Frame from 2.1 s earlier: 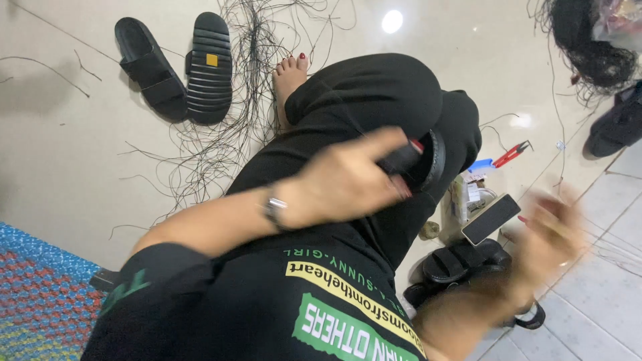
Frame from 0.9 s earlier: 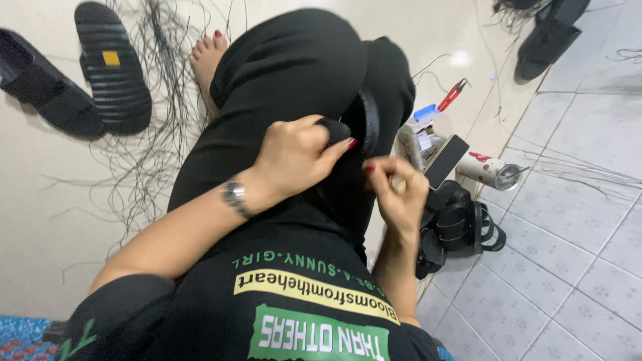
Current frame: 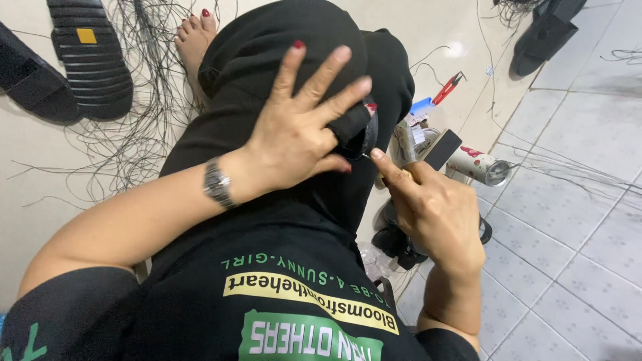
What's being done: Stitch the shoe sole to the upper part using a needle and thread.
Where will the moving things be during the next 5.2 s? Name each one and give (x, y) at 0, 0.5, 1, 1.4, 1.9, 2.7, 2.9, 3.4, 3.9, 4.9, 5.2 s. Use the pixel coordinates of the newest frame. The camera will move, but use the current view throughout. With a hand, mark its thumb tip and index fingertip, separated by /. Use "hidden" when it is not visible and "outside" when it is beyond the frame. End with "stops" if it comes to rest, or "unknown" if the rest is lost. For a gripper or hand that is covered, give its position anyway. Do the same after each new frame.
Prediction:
black sandal with stitched sole: (367, 128) (367, 116) (358, 129) (346, 133) (355, 132) (351, 139) (348, 135) (344, 135) (349, 123) (347, 127) (359, 131)
wooden-handled stitching awl: (399, 172) (397, 161) (370, 175) (371, 188) (369, 176) (400, 209) (339, 209) (360, 200) (380, 192) stops
black stitching thread: (260, 104) (250, 100) (289, 140) (322, 173) (348, 167) (349, 187) (321, 180) (341, 169) (343, 170) (272, 130) (336, 163)
left hand: (349, 172)/(333, 137) (362, 149)/(349, 136) (355, 157)/(343, 134) (320, 175)/(274, 180) (341, 180)/(346, 167) (332, 174)/(318, 173) (305, 196)/(297, 184) (310, 179)/(280, 147) (331, 167)/(300, 170) (45, 44)/outside (327, 185)/(326, 134)
right hand: (399, 179)/(377, 151) (398, 172)/(374, 141) (377, 179)/(359, 160) (368, 201)/(342, 154) (371, 183)/(367, 167) (381, 214)/(371, 211) (334, 187)/(331, 181) (428, 168)/(452, 143) (349, 175)/(355, 164) (375, 193)/(363, 173) (381, 193)/(363, 171)

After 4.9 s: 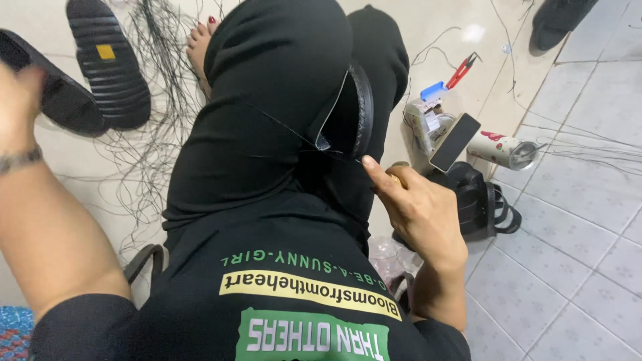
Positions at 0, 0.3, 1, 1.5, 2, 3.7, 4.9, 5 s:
black sandal with stitched sole: (349, 113) (361, 116) (369, 106) (351, 118) (358, 114) (346, 123) stops
wooden-handled stitching awl: (391, 178) (392, 177) (384, 161) (367, 173) (410, 222) hidden (391, 184) (391, 184)
black stitching thread: (281, 124) (341, 152) (250, 93) (350, 163) (372, 184) (283, 141) (291, 149) (291, 150)
left hand: (64, 56)/(21, 32) (333, 175)/(328, 122) (368, 130)/(356, 117) (328, 177)/(342, 164) (340, 163)/(344, 150) (104, 41)/(65, 37) unknown
right hand: (383, 180)/(368, 159) (389, 180)/(367, 157) (379, 170)/(369, 144) (371, 185)/(369, 173) (389, 216)/(386, 197) (609, 250)/(606, 269) (384, 185)/(364, 166) (388, 183)/(364, 165)

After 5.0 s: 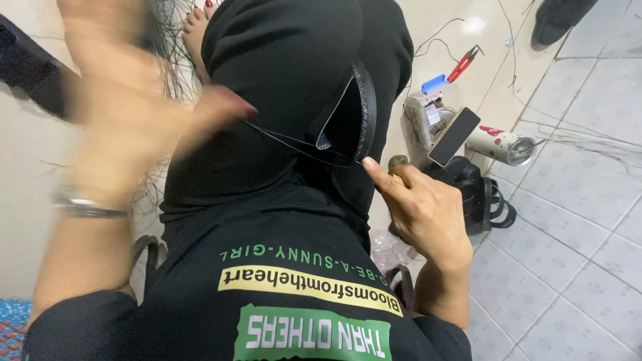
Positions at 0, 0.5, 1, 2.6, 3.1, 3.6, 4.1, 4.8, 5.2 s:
black sandal with stitched sole: (350, 114) (374, 106) (358, 110) (358, 110) (364, 116) (358, 115) (356, 117) (355, 114) (361, 105)
wooden-handled stitching awl: (394, 178) (394, 166) (379, 176) (408, 210) (419, 213) (374, 207) (398, 193) (398, 183) (397, 141)
black stitching thread: (291, 141) (250, 120) (340, 160) (368, 186) (374, 180) (343, 180) (352, 165) (357, 165) (253, 119)
left hand: (225, 97)/(153, 88) (370, 150)/(354, 134) (320, 167)/(312, 164) (334, 173)/(335, 143) (361, 173)/(360, 146) (277, 148)/(251, 143) (341, 171)/(313, 169) (344, 152)/(315, 159) (348, 146)/(315, 155)
right hand: (391, 178)/(368, 159) (396, 182)/(376, 149) (369, 194)/(368, 181) (370, 197)/(401, 171) (389, 214)/(390, 216) (395, 179)/(388, 176) (379, 177)/(388, 156) (362, 164)/(366, 169) (371, 131)/(388, 108)

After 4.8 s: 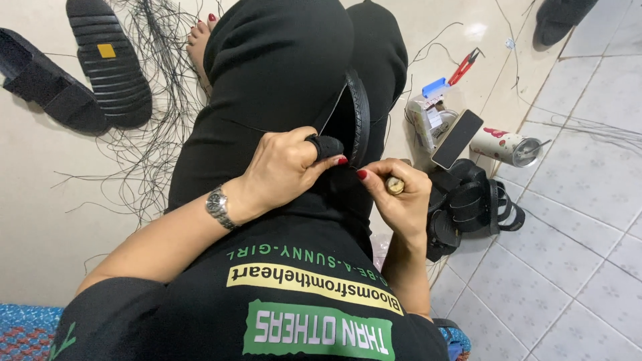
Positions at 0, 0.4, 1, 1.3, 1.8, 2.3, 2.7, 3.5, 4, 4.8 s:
black sandal with stitched sole: (348, 118) (353, 109) (350, 85) (346, 93) (351, 102) (365, 97) (366, 85) (342, 108) (350, 97) (357, 97)
wooden-handled stitching awl: (393, 185) (390, 144) (416, 156) (385, 175) (391, 180) (401, 172) (396, 167) (357, 184) (372, 197) (395, 218)
black stitching thread: (351, 168) (248, 127) (198, 116) (337, 172) (289, 131) (235, 124) (266, 138) (324, 165) (250, 148) (369, 181)
left hand: (338, 156)/(310, 164) (341, 150)/(310, 160) (338, 191)/(361, 175) (327, 180)/(319, 161) (94, 47)/(84, 62) (358, 158)/(356, 128) (363, 152)/(353, 134) (311, 190)/(291, 193) (341, 175)/(345, 163) (345, 174)/(354, 143)
right hand: (357, 168)/(360, 172) (363, 134)/(379, 111) (389, 143)/(394, 131) (353, 169)/(349, 146) (389, 181)/(377, 159) (400, 184)/(379, 150) (404, 183)/(378, 147) (361, 197)/(360, 181) (395, 210)/(377, 182) (377, 222)/(378, 205)

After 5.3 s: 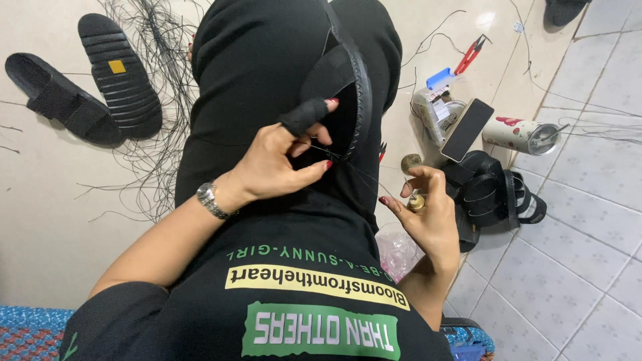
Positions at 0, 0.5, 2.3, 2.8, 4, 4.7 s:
wooden-handled stitching awl: (415, 202) (419, 205) (377, 137) (373, 163) hidden (383, 174)
black stitching thread: (361, 173) (297, 142) (257, 133) (252, 144) (266, 126) (335, 159)
left hand: (330, 167)/(337, 122) (279, 130)/(268, 96) (352, 176)/(324, 158) (323, 179)/(299, 173) (108, 69)/(92, 67) (342, 167)/(362, 112)
right hand: (384, 200)/(413, 175) (376, 200)/(443, 149) (357, 123)/(371, 98) (340, 158)/(371, 104) (380, 215)/(370, 182) (383, 177)/(356, 159)

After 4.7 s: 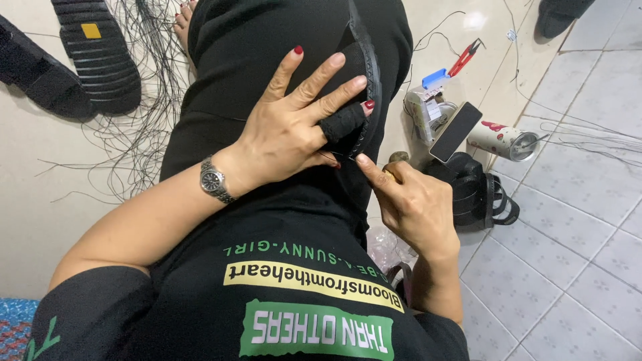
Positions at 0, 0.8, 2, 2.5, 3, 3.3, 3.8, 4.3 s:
wooden-handled stitching awl: (386, 173) (366, 175) (393, 219) (376, 218) (404, 223) (394, 212) (379, 195) (375, 187)
black stitching thread: (339, 154) hidden (346, 189) (356, 174) (361, 188) (331, 171) (342, 170) (345, 166)
left hand: (344, 163)/(372, 108) (337, 172)/(341, 129) (345, 165)/(351, 134) (338, 167)/(353, 122) (329, 172)/(330, 160) (286, 150)/(273, 129) (330, 161)/(317, 154) (336, 158)/(303, 163)
right hand: (385, 176)/(361, 155) (358, 181)/(358, 157) (369, 222)/(367, 211) (355, 197)/(356, 193) (378, 222)/(369, 223) (401, 197)/(400, 188) (351, 182)/(360, 168) (354, 171)/(354, 176)

